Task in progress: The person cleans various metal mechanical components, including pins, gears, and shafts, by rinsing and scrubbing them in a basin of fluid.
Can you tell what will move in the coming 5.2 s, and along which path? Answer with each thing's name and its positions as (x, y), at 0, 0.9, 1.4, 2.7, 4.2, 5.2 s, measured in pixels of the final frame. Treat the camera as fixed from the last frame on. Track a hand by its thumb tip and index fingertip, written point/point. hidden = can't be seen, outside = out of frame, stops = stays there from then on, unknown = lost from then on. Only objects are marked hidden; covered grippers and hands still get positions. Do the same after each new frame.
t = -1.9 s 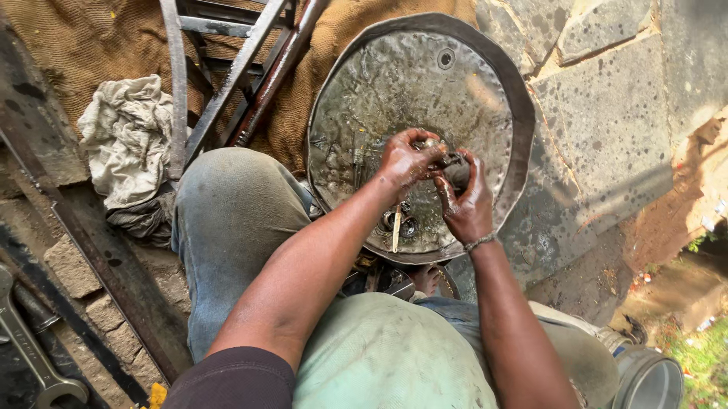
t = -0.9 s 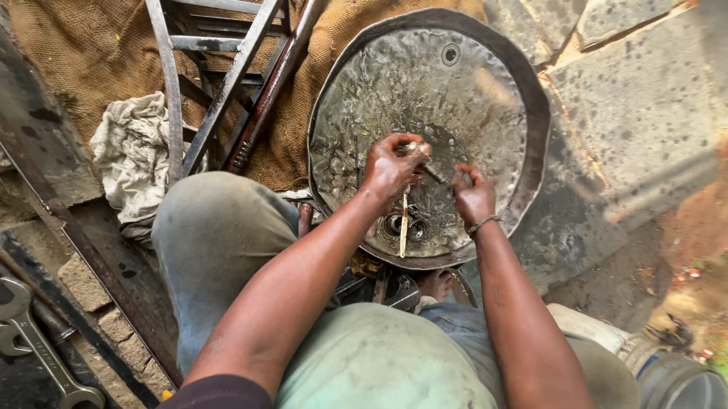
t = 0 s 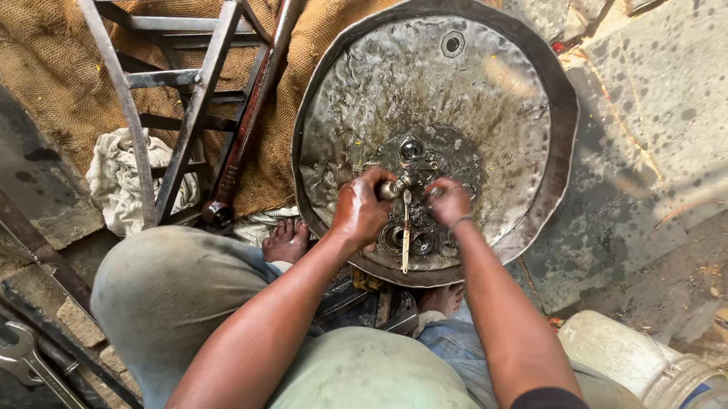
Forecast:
steel ball-head pin: (392, 189) (408, 201) (413, 215) (421, 198) (430, 210) (359, 168)
dark piece of sandpaper: (433, 195) (480, 176) (455, 189) (455, 194) (449, 194) (367, 236)
left hand: (385, 203)/(393, 180) (419, 209)/(418, 175) (418, 210)/(415, 185) (430, 200)/(436, 169) (424, 201)/(418, 213) (353, 176)/(348, 155)
right hand: (429, 198)/(425, 184) (423, 199)/(418, 185) (421, 208)/(420, 196) (425, 222)/(429, 208) (453, 224)/(455, 201) (363, 263)/(383, 237)

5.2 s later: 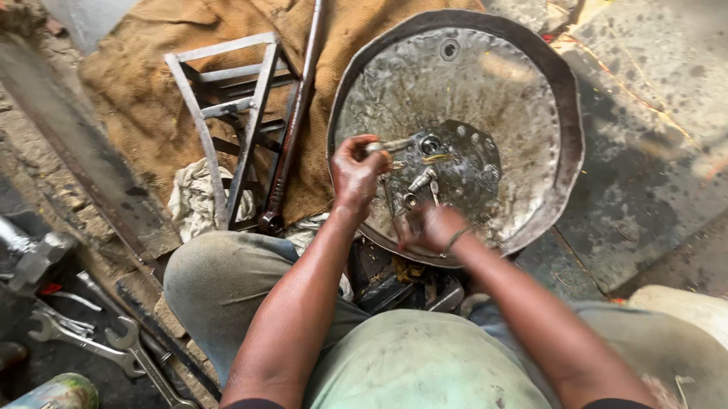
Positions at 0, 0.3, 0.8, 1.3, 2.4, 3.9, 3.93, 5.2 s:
round metal basin: (455, 137) (456, 139) (466, 134) (515, 136) (557, 142) (542, 144) stops
steel ball-head pin: (387, 147) (322, 148) (309, 154) (380, 134) (401, 139) (374, 121) stops
dark piece of sandpaper: (404, 228) (496, 226) stops
cream toothbrush: (436, 195) (436, 195) (436, 195) (436, 195) (436, 195) hidden hidden (559, 211)
left hand: (382, 153)/(376, 138) (321, 152)/(307, 145) (308, 155)/(297, 151) (373, 142)/(370, 140) (400, 147)/(397, 142) (472, 175)/(470, 171) (473, 174)/(472, 171) (484, 171)/(486, 174)
right hand: (403, 244)/(417, 220) (401, 258)/(407, 249) (446, 262)/(445, 235) (501, 262)/(507, 255) (496, 241)/(491, 243) (532, 189)/(529, 181) (542, 190)/(541, 183) (534, 210)/(539, 206)

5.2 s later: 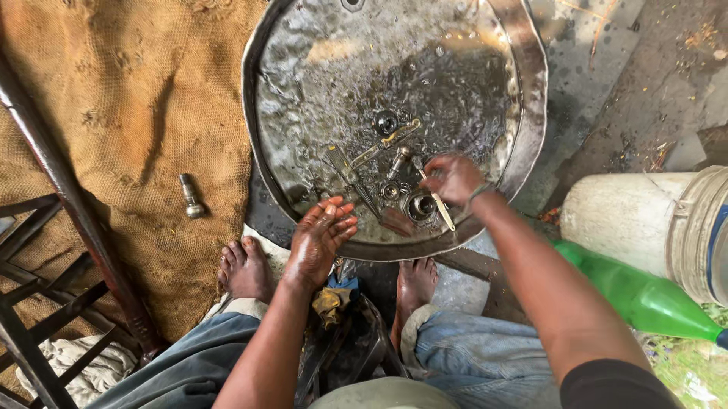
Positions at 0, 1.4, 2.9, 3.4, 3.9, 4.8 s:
cream toothbrush: (438, 201) (421, 175) (352, 184) (332, 205) (338, 259) (324, 254)
small dark coil spring: (331, 209) (325, 177) (354, 150) (344, 145) (351, 152) (330, 190)
left hand: (331, 209)/(340, 202) (317, 178)/(322, 168) (350, 155)/(357, 135) (340, 147)/(342, 132) (338, 163)/(352, 131) (247, 151)/(357, 128)
right hand: (424, 188)/(429, 177) (429, 186)/(432, 177) (416, 191)/(397, 178) (397, 204)/(379, 179) (385, 208)/(371, 186) (389, 230)/(364, 197)

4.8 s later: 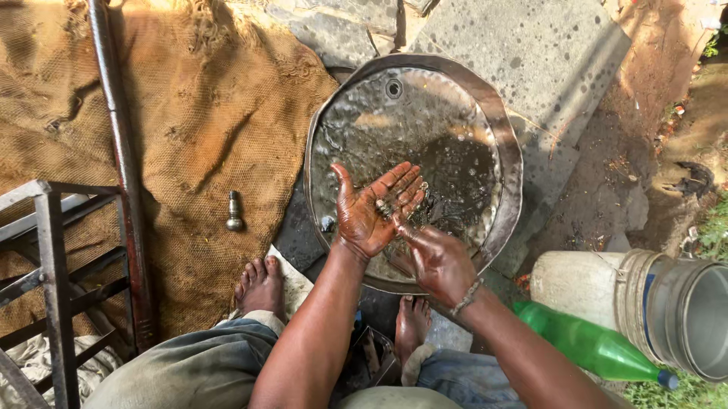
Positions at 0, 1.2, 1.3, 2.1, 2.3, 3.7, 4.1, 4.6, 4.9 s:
cream toothbrush: (407, 232) (408, 214) (417, 212) (406, 225) (397, 229) (421, 217) (420, 212) (412, 214) (413, 211)
small dark coil spring: (384, 207) (386, 195) (395, 190) (388, 204) (389, 203) (399, 200) (409, 196) (399, 197) (397, 194)
left hand: (331, 168)/(410, 166) (323, 164)/(406, 154) (329, 162)/(408, 154) (339, 168)/(412, 165) (344, 168)/(410, 164) (407, 197)/(406, 184) (364, 176)/(406, 181) (340, 173)/(399, 177) (352, 169)/(406, 171)
right hand: (418, 249)/(406, 217) (423, 236)/(413, 211) (422, 229)/(415, 212) (422, 250)/(411, 222) (414, 249)/(403, 227) (431, 236)/(422, 220) (434, 239)/(424, 228) (421, 242)/(404, 213) (424, 228)/(412, 204)

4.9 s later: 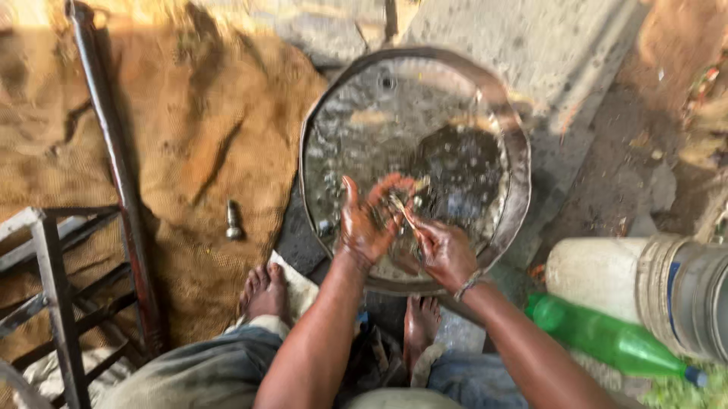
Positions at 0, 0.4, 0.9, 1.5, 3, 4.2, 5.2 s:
cream toothbrush: (408, 217) (436, 246) (484, 198) (385, 223) (400, 222) (401, 222) (385, 238)
small dark coil spring: (389, 201) (383, 204) (367, 212) (376, 201) (381, 206) (382, 205) (369, 218)
left hand: (341, 178)/(399, 176) (379, 188)/(386, 185) (357, 193)/(369, 192) (332, 178)/(379, 175) (328, 177)/(391, 167) (367, 182)/(395, 173) (321, 189)/(385, 180)
right hand: (421, 233)/(407, 210) (435, 249)/(426, 234) (478, 208)/(485, 193) (414, 238)/(394, 223) (409, 248)/(407, 228) (414, 241)/(400, 212) (404, 257)/(388, 231)

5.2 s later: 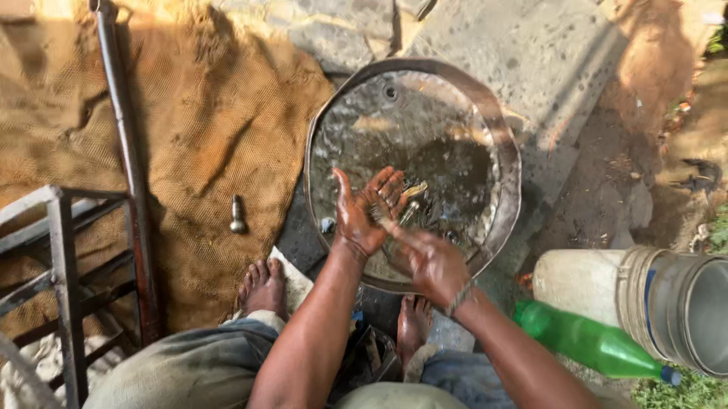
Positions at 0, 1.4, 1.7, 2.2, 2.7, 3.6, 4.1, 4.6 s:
cream toothbrush: (392, 228) (416, 213) (406, 234) (478, 226) (405, 213) (390, 228) stops
small dark coil spring: (378, 209) (406, 193) (382, 204) (372, 203) (372, 191) (372, 211) (380, 208) hidden
left hand: (335, 178)/(394, 175) (394, 189)/(407, 183) (387, 193)/(387, 192) (364, 195)/(368, 194) (364, 190)/(368, 179) (333, 179)/(381, 171) (369, 182)/(399, 180) (386, 193)/(396, 185)
right hand: (410, 248)/(396, 222) (428, 230)/(419, 208) (427, 248)/(417, 234) (471, 220)/(476, 208) (417, 226)/(402, 205) (407, 254)/(385, 229) (409, 241)/(390, 216) (411, 252)/(400, 234)

